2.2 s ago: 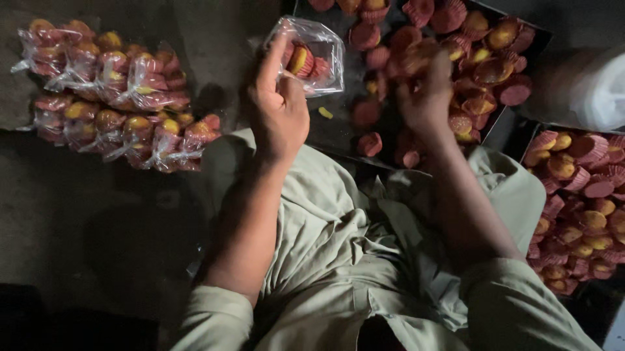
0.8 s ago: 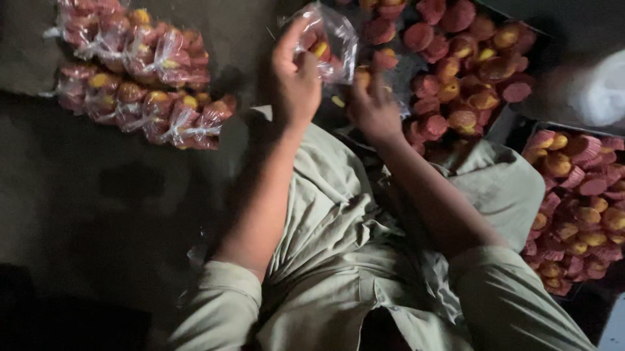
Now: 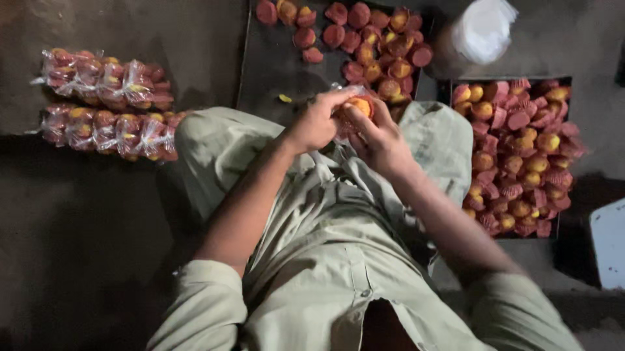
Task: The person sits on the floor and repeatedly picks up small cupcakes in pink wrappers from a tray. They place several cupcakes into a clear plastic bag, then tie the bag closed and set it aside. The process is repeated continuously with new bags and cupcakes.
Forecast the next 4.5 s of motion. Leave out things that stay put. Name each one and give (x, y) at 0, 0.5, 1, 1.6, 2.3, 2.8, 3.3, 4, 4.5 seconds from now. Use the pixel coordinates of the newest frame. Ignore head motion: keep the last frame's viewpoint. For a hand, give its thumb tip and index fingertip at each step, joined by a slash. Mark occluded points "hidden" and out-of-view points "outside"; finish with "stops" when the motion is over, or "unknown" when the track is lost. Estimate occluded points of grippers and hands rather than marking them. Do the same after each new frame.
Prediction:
clear plastic cupcake bag: (347, 119) (378, 121) (412, 170) (407, 170) (407, 165) (354, 191) (401, 143) (425, 159) (423, 162)
left hand: (341, 114)/(357, 91) (426, 141)/(438, 134) (479, 231)/(488, 225) (471, 222)/(477, 218) (397, 162)/(397, 152) (348, 202)/(345, 215) (390, 174)/(389, 174) (428, 198)/(447, 158) (426, 192)/(460, 179)
right hand: (347, 132)/(350, 100) (403, 134)/(401, 113) (460, 206)/(465, 212) (444, 223)/(454, 204) (425, 184)/(434, 175) (378, 210)/(371, 198) (396, 188)/(396, 159) (447, 178)/(450, 173) (444, 207)/(438, 193)

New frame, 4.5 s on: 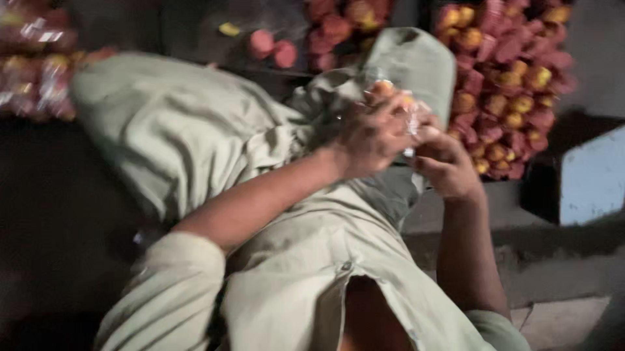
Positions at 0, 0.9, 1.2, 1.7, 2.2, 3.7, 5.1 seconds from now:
clear plastic cupcake bag: (395, 109) (158, 39) (79, 15) (67, 17) stops
bunch of empty clear bags: hidden hidden hidden hidden outside (278, 67) (295, 72)
left hand: (398, 143)/(435, 127) (92, 16)/(75, 16) (82, 9)/(60, 9) (281, 106)/(275, 95) (275, 93)/(269, 84) (178, 3)/(165, 17) (244, 49)/outside
right hand: (416, 159)/(410, 144) (405, 86)/(412, 79) (387, 81)/(398, 79) (292, 76)/(294, 69) outside (296, 102)/(296, 102) (245, 81)/(236, 65)

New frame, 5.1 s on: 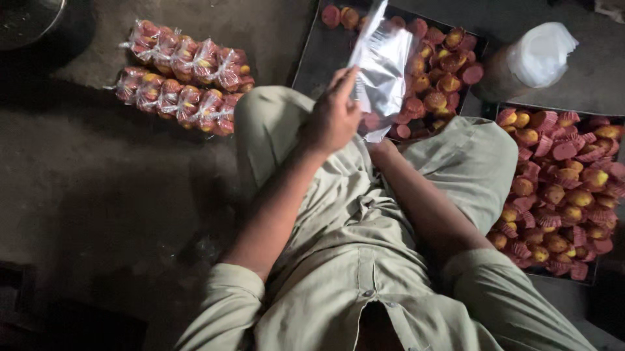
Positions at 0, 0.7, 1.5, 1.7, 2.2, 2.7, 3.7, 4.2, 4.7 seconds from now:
clear plastic cupcake bag: (383, 68) (382, 120) (362, 124) (354, 126) (368, 128) (394, 129) (362, 61) (389, 78) (394, 76)
left hand: (357, 103)/(354, 68) (375, 119)/(376, 100) (360, 108)/(363, 91) (335, 97)/(339, 85) (363, 127)/(354, 120) (380, 148)/(383, 132) (375, 94)/(365, 65) (377, 103)/(379, 88) (395, 105)/(404, 97)
right hand: (337, 132)/(333, 120) (390, 131)/(385, 113) (374, 130)/(375, 123) (380, 126)/(385, 127) (355, 145)/(355, 137) (408, 117)/(413, 109) (397, 115)/(402, 100) (391, 107)/(400, 92) (406, 122)/(419, 97)

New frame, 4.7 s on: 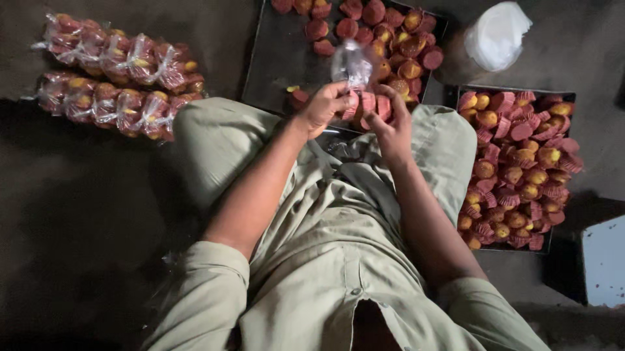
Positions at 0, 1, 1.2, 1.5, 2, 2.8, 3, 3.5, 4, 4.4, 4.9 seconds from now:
clear plastic cupcake bag: (353, 66) (359, 69) (346, 69) (341, 71) (355, 71) (345, 73) (342, 74) (350, 128) (361, 154) (357, 133) (292, 60)
handful of pink-wrapped cupcakes: (365, 106) (363, 109) (359, 106) (366, 114) (359, 121) (370, 110) (375, 113) (376, 126) hidden hidden hidden
left hand: (355, 98)/(364, 88) (354, 105)/(357, 96) (352, 100)/(352, 95) (345, 97)/(348, 96) (354, 102)/(363, 98) (359, 106)/(362, 94) (354, 103)/(361, 98) (340, 116)/(353, 106) (365, 119)/(386, 106) (350, 112)/(367, 100) (265, 43)/(264, 49)
right hand: (368, 115)/(380, 88) (390, 111)/(388, 100) (371, 118)/(381, 96) (371, 121)/(387, 99) (385, 116)/(377, 110) (366, 119)/(390, 104) (360, 119)/(393, 103) (367, 137)/(385, 117) (371, 137)/(364, 129) (351, 135)/(349, 129) (384, 58)/(391, 43)

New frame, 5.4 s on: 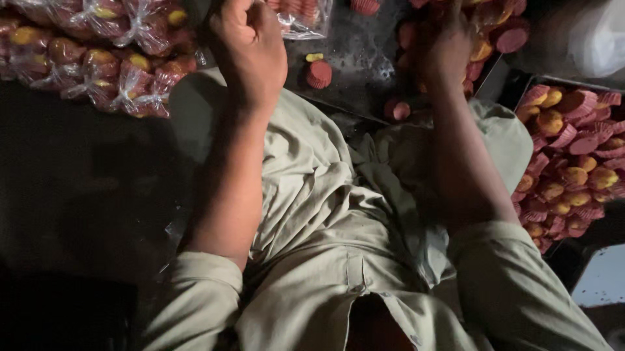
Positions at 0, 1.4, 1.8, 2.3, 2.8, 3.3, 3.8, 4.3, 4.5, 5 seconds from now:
clear plastic cupcake bag: (301, 18) (328, 10) (367, 110) (412, 129) (460, 205) (448, 198) (491, 232) (380, 198) (384, 200) (453, 184)
handful of pink-wrapped cupcakes: hidden outside (395, 93) hidden hidden hidden hidden hidden hidden hidden
left hand: (256, 1)/(260, 9) (294, 10)/outside (366, 67)/(389, 53) (452, 159)/(494, 146) (498, 275)/(509, 274) (502, 257)/(505, 255) (474, 223)/(486, 214) (361, 206)/(353, 207) (355, 206)/(363, 210) (466, 226)/(471, 212)
right hand: (424, 24)/outside outside (387, 112)/(411, 91) (431, 148)/(433, 136) (483, 228)/(486, 201) (449, 246)/(467, 229) (483, 227)/(501, 226) (406, 233)/(401, 217) (413, 233)/(409, 209) (455, 217)/(479, 198)

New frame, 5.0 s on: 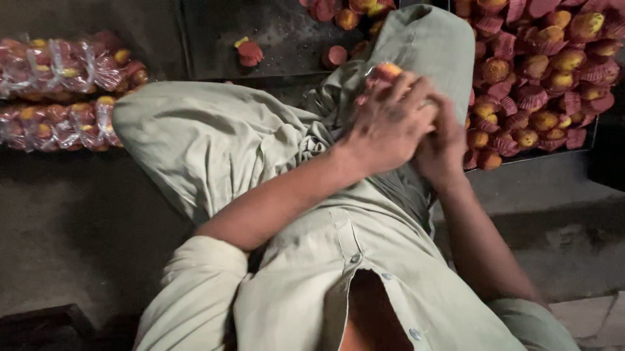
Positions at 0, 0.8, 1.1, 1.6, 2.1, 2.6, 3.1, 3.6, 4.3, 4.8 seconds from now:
clear plastic cupcake bag: (383, 86) (406, 98) (369, 87) (352, 103) (170, 47) (155, 59) (126, 52) (135, 62) stops
clear plastic cupcake bag: hidden hidden hidden hidden hidden hidden hidden hidden (307, 97) (319, 65)
left hand: (426, 127)/(427, 112) (405, 128)/(428, 87) (424, 122)/(434, 117) (389, 89)/(387, 93) (180, 54)/(174, 47) (167, 56)/(167, 53) (169, 25)/(165, 17) (276, 61)/(270, 63) (298, 93)/(294, 90) (309, 78)/(308, 72)
right hand: (417, 126)/(426, 93) (424, 150)/(410, 124) (430, 138)/(416, 108) (397, 104)/(391, 92) (357, 79)/(352, 71) (342, 74)/(347, 66) (317, 108)/(321, 103) (305, 104)/(292, 95) (308, 105)/(304, 92) (337, 73)/(323, 36)

